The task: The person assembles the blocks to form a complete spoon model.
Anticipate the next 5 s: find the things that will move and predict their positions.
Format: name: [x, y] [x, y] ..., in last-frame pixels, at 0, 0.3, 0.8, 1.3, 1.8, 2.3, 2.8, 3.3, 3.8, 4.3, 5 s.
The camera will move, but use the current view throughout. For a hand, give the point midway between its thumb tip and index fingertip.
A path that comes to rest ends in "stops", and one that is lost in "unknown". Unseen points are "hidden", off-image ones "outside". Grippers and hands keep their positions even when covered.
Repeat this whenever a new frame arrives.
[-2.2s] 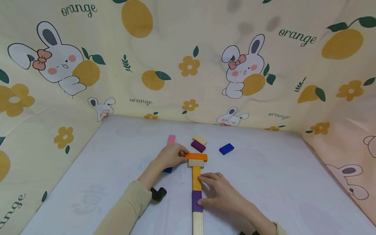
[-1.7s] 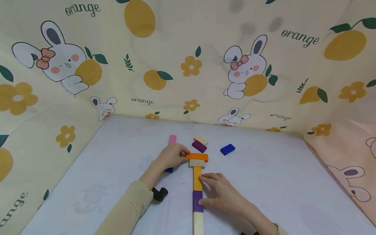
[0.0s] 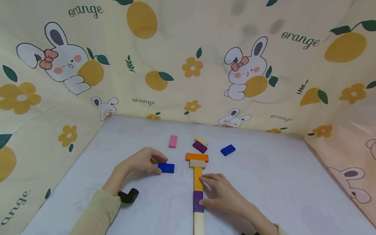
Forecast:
blue block: [166, 168] [169, 171] [169, 171] [169, 172] [170, 172] [172, 173] [181, 143] [186, 145] stops
left hand: [169, 167] [172, 170] [173, 171] [174, 171] [175, 171] [176, 171] [186, 144] [190, 144] stops

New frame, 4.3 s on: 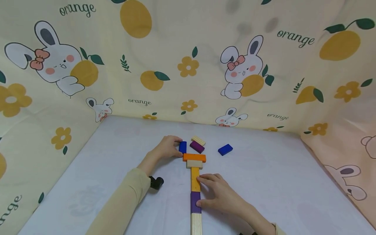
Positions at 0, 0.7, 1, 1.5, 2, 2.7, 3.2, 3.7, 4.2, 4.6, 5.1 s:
left hand: [187, 147] [187, 147] [187, 148] [192, 154] [194, 159] [195, 162] stops
right hand: [199, 190] [199, 189] [199, 189] [199, 190] [199, 189] [199, 189] [199, 189] [203, 185] [210, 150] [206, 145] [205, 146]

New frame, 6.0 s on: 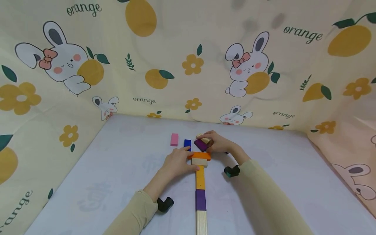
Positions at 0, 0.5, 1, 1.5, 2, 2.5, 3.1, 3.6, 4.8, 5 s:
dark magenta block: [201, 145] [203, 145] [208, 142] [211, 143] [209, 146] stops
right hand: [206, 144] [207, 145] [212, 143] [216, 144] [214, 146] [214, 148] [219, 141] [239, 142] [236, 150] [236, 151]

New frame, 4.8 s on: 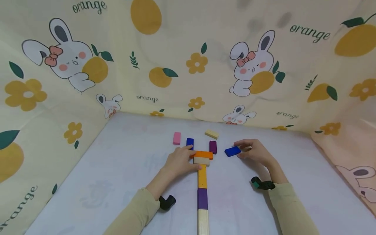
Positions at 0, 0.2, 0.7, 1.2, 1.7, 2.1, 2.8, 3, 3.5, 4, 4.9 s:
blue block: [233, 151] [233, 151] [233, 152] [234, 147] [209, 142] [204, 145] [200, 148] stops
right hand: [239, 150] [239, 151] [240, 151] [241, 148] [217, 142] [210, 145] [207, 147] [207, 147] [207, 147] [207, 147] [219, 135]

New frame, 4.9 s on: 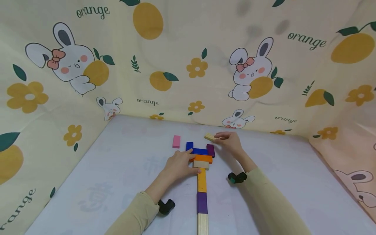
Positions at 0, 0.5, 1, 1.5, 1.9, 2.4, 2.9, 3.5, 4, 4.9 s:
pale wooden block: [211, 138] [211, 138] [211, 138] [212, 139] [210, 139] [201, 145] stops
right hand: [218, 138] [219, 140] [219, 141] [219, 141] [217, 140] [210, 146] [208, 146] [209, 145] [209, 145] [211, 157]

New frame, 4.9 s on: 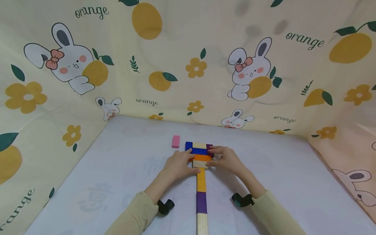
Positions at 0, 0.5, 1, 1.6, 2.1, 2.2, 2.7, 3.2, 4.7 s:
pink block: [176, 142] [176, 142] [176, 142] [176, 140] [177, 140] [176, 140] [176, 139] [174, 140] [197, 135]

